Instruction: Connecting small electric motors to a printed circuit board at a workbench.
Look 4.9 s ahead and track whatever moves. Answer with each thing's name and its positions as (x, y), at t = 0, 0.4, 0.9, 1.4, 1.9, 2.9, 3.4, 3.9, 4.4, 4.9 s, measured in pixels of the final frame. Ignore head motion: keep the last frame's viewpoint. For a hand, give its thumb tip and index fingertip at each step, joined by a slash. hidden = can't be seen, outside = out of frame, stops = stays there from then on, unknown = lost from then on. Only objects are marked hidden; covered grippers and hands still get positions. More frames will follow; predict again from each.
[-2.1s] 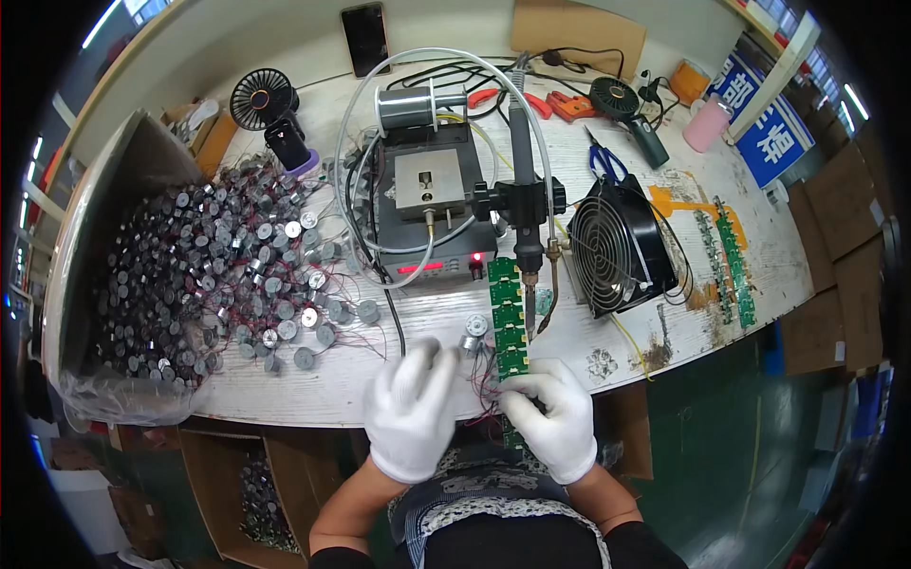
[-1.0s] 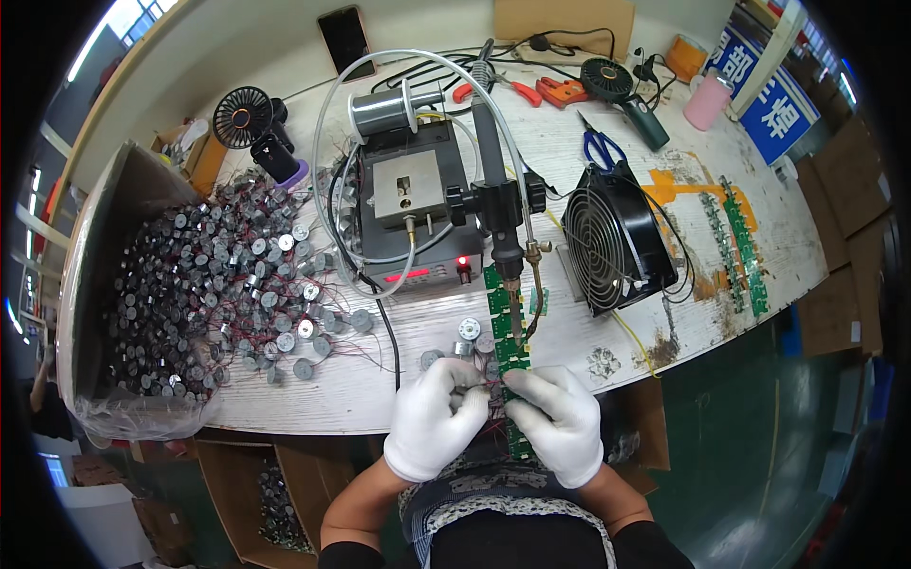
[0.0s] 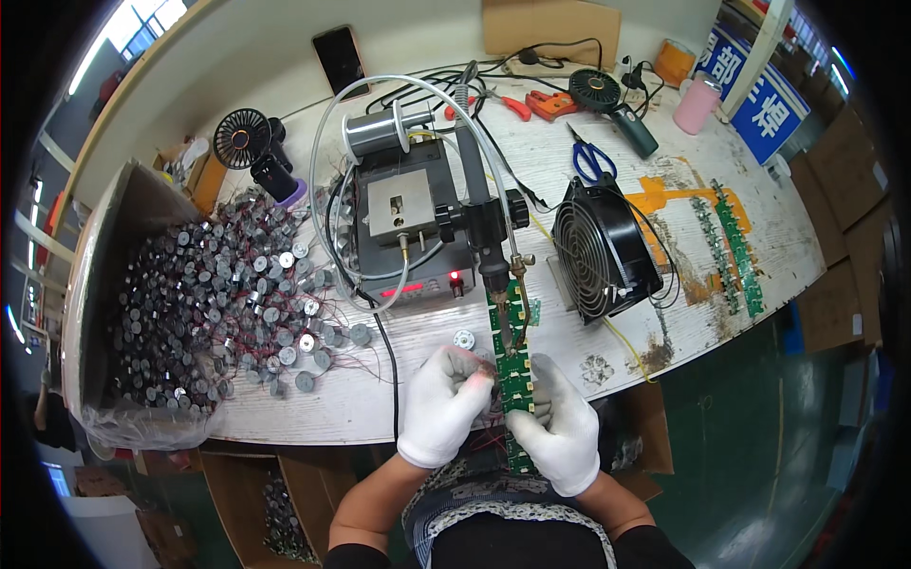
left hand: (484, 376)/(480, 371) (491, 363)/(480, 365) (499, 364)/(489, 356) (494, 367)/(483, 363) (492, 370)/(485, 367) (489, 362)/(482, 362) (492, 366)/(485, 368) (495, 370)/(488, 370) (374, 373)/(367, 360) (365, 377)/(360, 364)
right hand: (511, 416)/(531, 354) (515, 405)/(538, 344) (516, 404)/(543, 346) (517, 408)/(540, 348) (517, 413)/(539, 355) (518, 409)/(539, 351) (519, 410)/(540, 355) (523, 400)/(551, 335) (532, 393)/(549, 334) (527, 394)/(542, 338)

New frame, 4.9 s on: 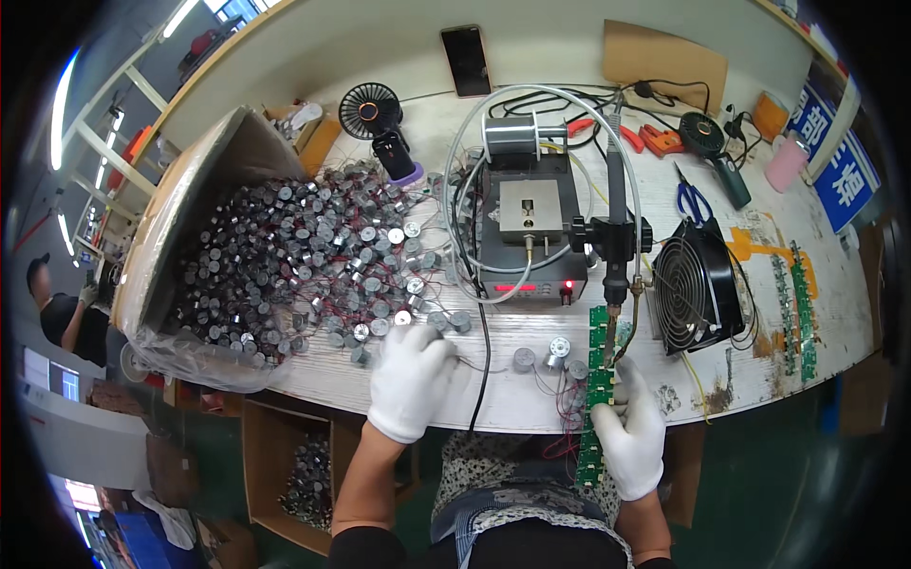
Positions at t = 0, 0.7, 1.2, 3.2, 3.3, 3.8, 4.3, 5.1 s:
small round motor with wires: (460, 321) (461, 304) (503, 346) (476, 368) stops
left hand: (449, 363)/(448, 350) (475, 312)/(463, 309) (495, 358)/(501, 341) (565, 381)/(561, 378) (566, 381)/(561, 378) (567, 374)/(565, 370) (571, 369)/(567, 369) (567, 375)/(563, 370)
right hand: (600, 410)/(623, 360) (596, 409)/(617, 361) (597, 416)/(600, 390) (583, 427)/(607, 386) (584, 428)/(606, 386) (586, 421)/(609, 380) (588, 419)/(615, 376) (587, 423)/(608, 382)

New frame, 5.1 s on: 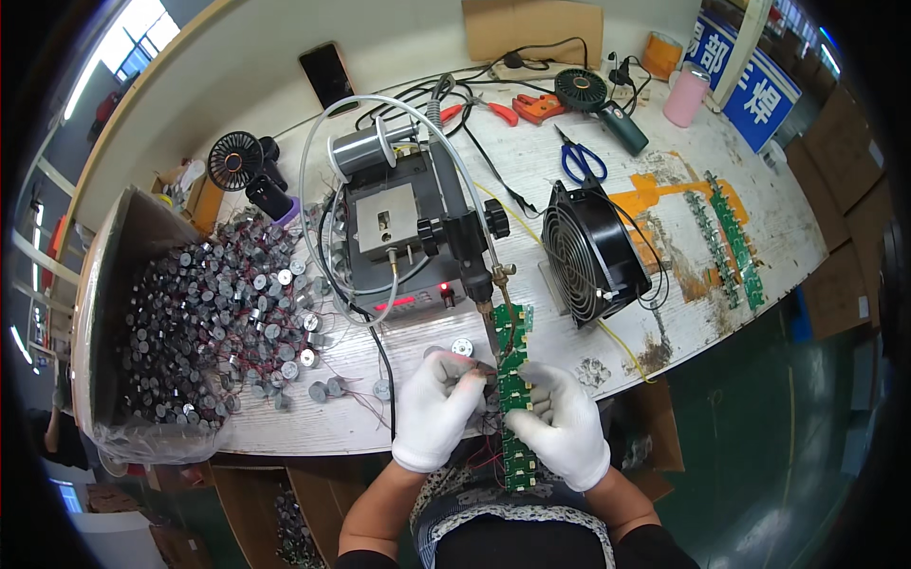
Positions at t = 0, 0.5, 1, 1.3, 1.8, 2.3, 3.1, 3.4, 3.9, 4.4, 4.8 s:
small round motor with wires: (336, 385) (336, 385) (336, 385) (336, 385) (336, 385) (336, 385) hidden hidden (341, 377) (489, 424) (485, 380)
left hand: (477, 374)/(473, 371) (477, 377)/(473, 371) (472, 382)/(475, 379) (474, 383)/(475, 381) (474, 381)/(477, 379) (474, 377)/(474, 374) (357, 401)/(358, 380) (342, 395)/(343, 368) (342, 385)/(329, 366) (501, 438)/(479, 405) (440, 413)/(447, 395)
right hand: (513, 417)/(525, 370) (512, 420)/(522, 375) (512, 421)/(523, 374) (513, 424)/(526, 378) (512, 422)/(527, 377) (514, 418)/(525, 371) (522, 414)/(518, 388) (519, 414)/(513, 393) (511, 417)/(504, 405) (505, 431)/(503, 410) (512, 417)/(512, 408)

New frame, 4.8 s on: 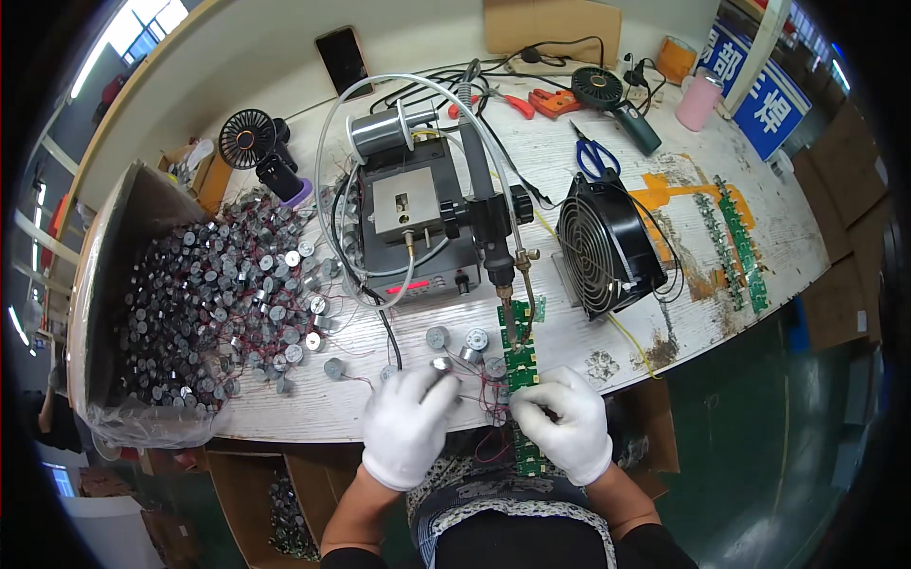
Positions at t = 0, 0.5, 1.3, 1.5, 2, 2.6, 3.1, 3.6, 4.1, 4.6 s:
left hand: (446, 401)/(455, 383) (499, 414)/(508, 396) (488, 397)/(482, 387) (491, 392)/(482, 384) (501, 392)/(490, 385) (488, 368)/(485, 366) (496, 360)/(488, 363) (495, 381)/(489, 369) (499, 396)/(493, 387) (495, 389)/(489, 385)
right hand: (520, 407)/(520, 398) (517, 409)/(520, 395) (521, 406)/(521, 378) (519, 409)/(519, 383) (520, 414)/(517, 390) (522, 421)/(534, 363) (522, 414)/(533, 358) (532, 405)/(531, 367) (529, 412)/(521, 376) (529, 411)/(521, 378)

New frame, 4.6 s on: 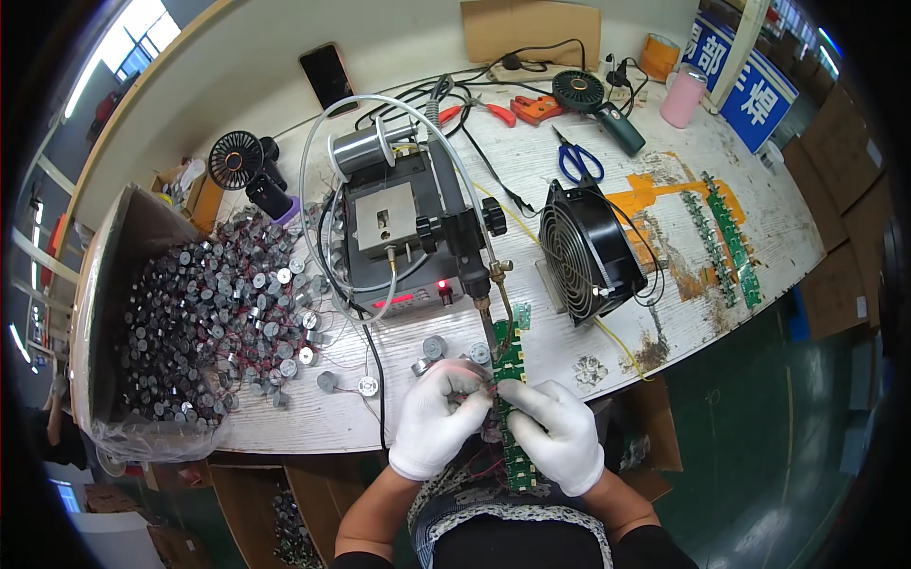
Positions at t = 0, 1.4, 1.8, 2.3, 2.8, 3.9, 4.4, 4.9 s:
left hand: (485, 398)/(479, 394) (482, 368)/(479, 371) (485, 368)/(481, 368) (486, 372)/(478, 371) (484, 375)/(476, 374) (484, 370)/(476, 372) (483, 371)/(477, 372) (480, 364)/(476, 364)

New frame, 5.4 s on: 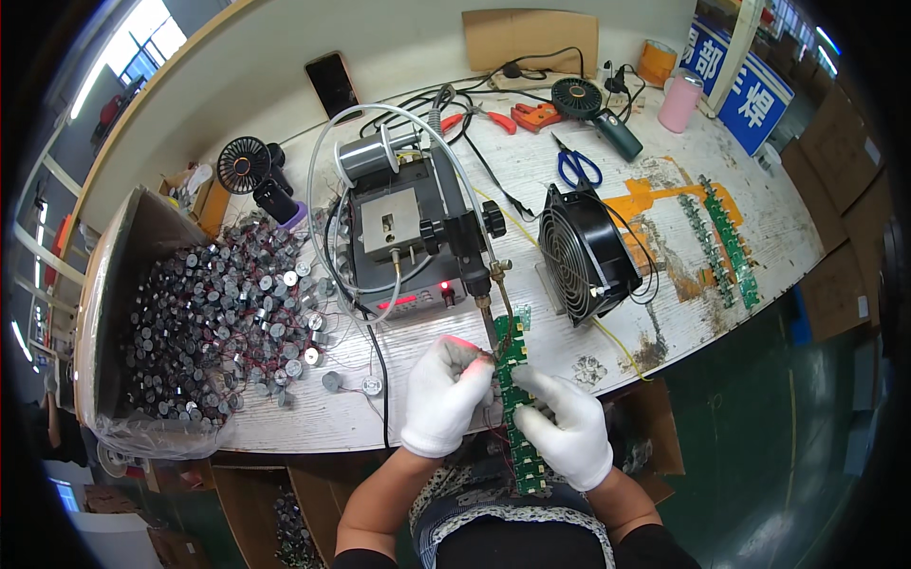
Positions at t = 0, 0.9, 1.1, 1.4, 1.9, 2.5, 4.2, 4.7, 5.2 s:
long green circuit board strip: (518, 405) (519, 406) (516, 407) (510, 406) (510, 405) (508, 408) (516, 413) (518, 421) (520, 431)
small round motor with wires: (372, 385) (372, 385) (372, 385) (373, 386) (453, 413) (458, 373) hidden hidden hidden
left hand: (486, 360)/(479, 361) (429, 375)/(429, 367) (353, 378)/(348, 370) (375, 384)/(365, 372) (458, 418)/(427, 387) (434, 404)/(435, 395) (477, 397)/(471, 390) (461, 396)/(456, 386) (481, 379)/(480, 379)
right hand: (523, 413)/(520, 373) (528, 410)/(519, 378) (525, 410)/(511, 386) (519, 410)/(502, 397) (509, 415)/(502, 402) (502, 418)/(502, 410) (514, 421)/(505, 384) (518, 428)/(510, 390) (518, 440)/(521, 390)

